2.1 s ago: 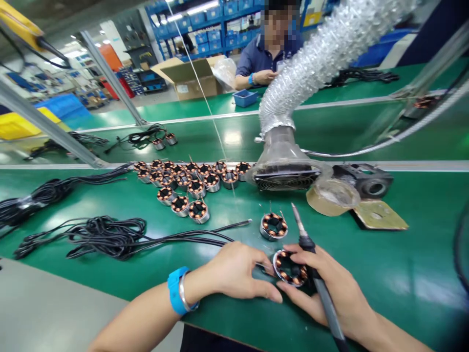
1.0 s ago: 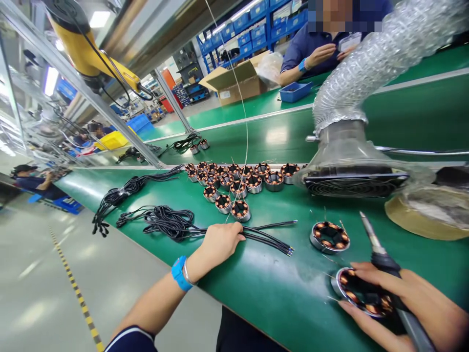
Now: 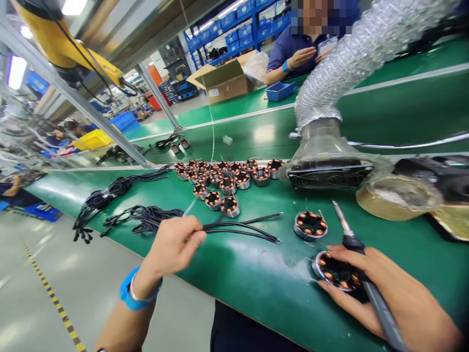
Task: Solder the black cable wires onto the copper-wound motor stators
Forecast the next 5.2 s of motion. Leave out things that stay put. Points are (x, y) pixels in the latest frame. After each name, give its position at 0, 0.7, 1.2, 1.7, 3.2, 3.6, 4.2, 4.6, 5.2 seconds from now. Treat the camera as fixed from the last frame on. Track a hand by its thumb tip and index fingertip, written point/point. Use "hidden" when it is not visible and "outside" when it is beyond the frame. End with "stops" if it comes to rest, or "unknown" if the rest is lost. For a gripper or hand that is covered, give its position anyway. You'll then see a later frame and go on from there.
soldering iron: (368, 284) (384, 283) (359, 270) (329, 288) outside outside outside outside outside
copper-wound motor stator: (338, 272) (350, 267) (350, 265) stops
black cable: (161, 219) (204, 211) (206, 206) (204, 206) (211, 208) stops
thin silver solder wire: (213, 122) (249, 130) (218, 121) (236, 121) (235, 131) (237, 133) stops
left hand: (203, 231)/(199, 238) (304, 253)/(290, 260) (308, 244)/(305, 265) (297, 229)/(289, 245) (299, 237)/(298, 247) (300, 238)/(299, 248) stops
right hand: (327, 278)/(328, 251) (347, 283)/(344, 255) (323, 250)/(320, 245) (311, 263)/(304, 262) (407, 279)/(393, 265) (398, 274)/(389, 265) (386, 273)/(378, 262) (381, 285)/(369, 269) (384, 305)/(366, 281)

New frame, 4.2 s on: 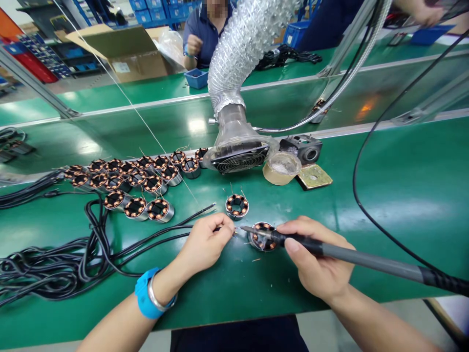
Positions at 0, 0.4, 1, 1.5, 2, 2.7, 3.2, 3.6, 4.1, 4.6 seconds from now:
soldering iron: (333, 251) (330, 268) (329, 290) (331, 289) (306, 259) (281, 257) (276, 253) (356, 275) (353, 269) (350, 274)
thin silver solder wire: (145, 123) (146, 124) (145, 123) (145, 123) (142, 124) (137, 123) (129, 118) (136, 120) (140, 121) (140, 123)
right hand: (285, 237)/(280, 231) (284, 250)/(276, 242) (288, 267)/(276, 256) (289, 265)/(278, 254) (271, 237)/(261, 226) (255, 244)/(247, 231) (257, 237)/(245, 230) (304, 254)/(296, 238) (303, 252)/(296, 242) (299, 257)/(291, 247)

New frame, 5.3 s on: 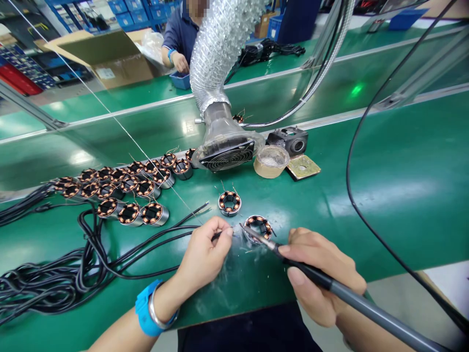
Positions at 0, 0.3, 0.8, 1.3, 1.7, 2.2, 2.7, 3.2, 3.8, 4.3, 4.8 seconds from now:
soldering iron: (336, 287) (337, 283) (341, 278) (267, 264) (274, 273) (291, 267) (274, 253) (336, 281) (342, 268) (337, 290) (345, 296)
black cable: (97, 247) (96, 247) (96, 247) (94, 249) (89, 253) (89, 251) (94, 243) (95, 246) stops
thin silver solder wire: (122, 130) (122, 129) (121, 128) (113, 126) (111, 127) (122, 125) (114, 124) (115, 126) stops
left hand: (230, 229)/(228, 240) (230, 228)/(228, 239) (231, 228)/(227, 239) (235, 236)/(230, 254) (236, 238)/(230, 252) (241, 233)/(230, 248) (234, 226)/(227, 242) (233, 229)/(230, 245) stops
right hand: (294, 269)/(283, 253) (294, 265)/(284, 250) (296, 256)/(294, 236) (249, 243)/(234, 243) (253, 252)/(242, 251) (257, 254)/(251, 244) (253, 233)/(243, 231) (290, 257)/(279, 237) (296, 254)/(287, 245) (293, 270)/(278, 260) (302, 274)/(288, 261)

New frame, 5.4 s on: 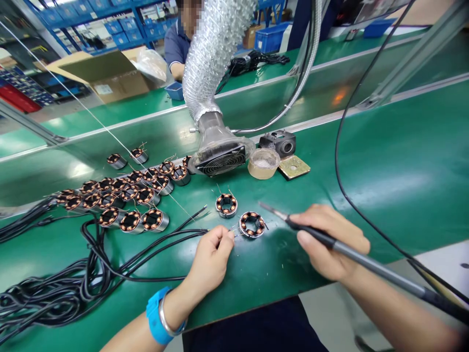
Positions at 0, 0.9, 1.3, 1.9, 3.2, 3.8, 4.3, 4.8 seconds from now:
soldering iron: (341, 248) (260, 238) (263, 236) (254, 230) (258, 230) (258, 233) hidden hidden
copper-wound motor stator: (252, 225) (254, 230) (255, 232) hidden (260, 270) stops
copper-wound motor stator: (226, 205) (226, 205) (226, 205) (226, 205) (238, 226) (238, 228) hidden hidden
black cable: (48, 296) (48, 296) (48, 296) (48, 296) (48, 296) (48, 296) (48, 296) (37, 308)
thin silver solder wire: (117, 141) (116, 136) (128, 140) (141, 143) (133, 146) (140, 147) (146, 139) (136, 128)
left hand: (232, 231)/(229, 248) (226, 230)/(224, 243) (229, 230)/(233, 237) (228, 247)/(237, 238) (223, 227)/(218, 237) (230, 230)/(222, 244) (234, 246)/(235, 247) (184, 243)/(186, 240)
right hand: (300, 228)/(293, 217) (245, 231)/(236, 233) (243, 230)/(236, 228) (240, 226)/(229, 225) (242, 239)/(234, 223) (241, 240)/(234, 223) unknown

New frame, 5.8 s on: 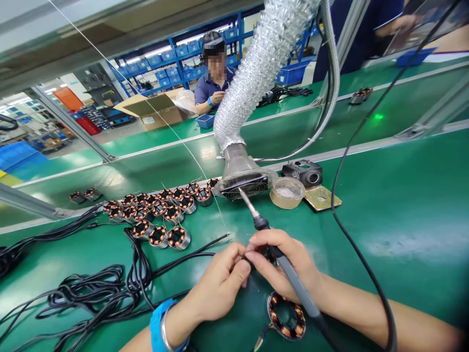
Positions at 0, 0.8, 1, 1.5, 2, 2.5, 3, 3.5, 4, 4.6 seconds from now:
soldering iron: (283, 262) (267, 271) (278, 250) (276, 258) (281, 256) (275, 248) (319, 249) (316, 245) (311, 248) (310, 280)
black cable: (99, 295) (103, 296) (103, 291) (104, 286) (102, 288) (102, 288) (101, 292) (104, 289) stops
thin silver solder wire: (187, 149) (177, 160) (147, 165) (166, 164) (168, 166) (166, 166) (164, 169) (166, 170) stops
left hand: (248, 256)/(250, 271) (243, 252)/(243, 267) (243, 251)/(242, 265) (244, 247)/(241, 260) (236, 236)/(232, 246) (233, 237)/(232, 246) (232, 239)/(231, 251) stops
right hand: (255, 252)/(253, 244) (250, 254)/(239, 254) (256, 243)/(247, 240) (254, 245)/(245, 243) (264, 256)/(255, 240) (259, 256)/(249, 239) (289, 244)/(274, 235) (285, 239)/(274, 233) (281, 243)/(269, 237) (282, 268)/(263, 256)

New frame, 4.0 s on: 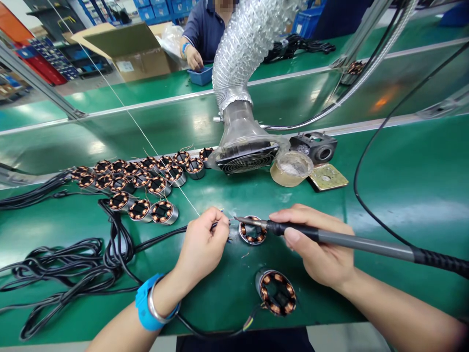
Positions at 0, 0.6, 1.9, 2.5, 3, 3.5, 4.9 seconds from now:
soldering iron: (327, 238) (325, 277) (266, 244) (273, 239) (276, 241) (345, 246) (347, 279)
black cable: (70, 269) (73, 267) (65, 278) (65, 277) hidden hidden (74, 272)
left hand: (225, 220)/(224, 232) (226, 220)/(223, 233) (230, 224)/(226, 241) (233, 221)/(224, 234) unknown
right hand: (285, 227)/(272, 220) (285, 256)/(266, 244) (245, 225)/(232, 227) (247, 231)/(238, 221) (255, 225)/(243, 220) (302, 236)/(292, 226) (300, 260)/(290, 244)

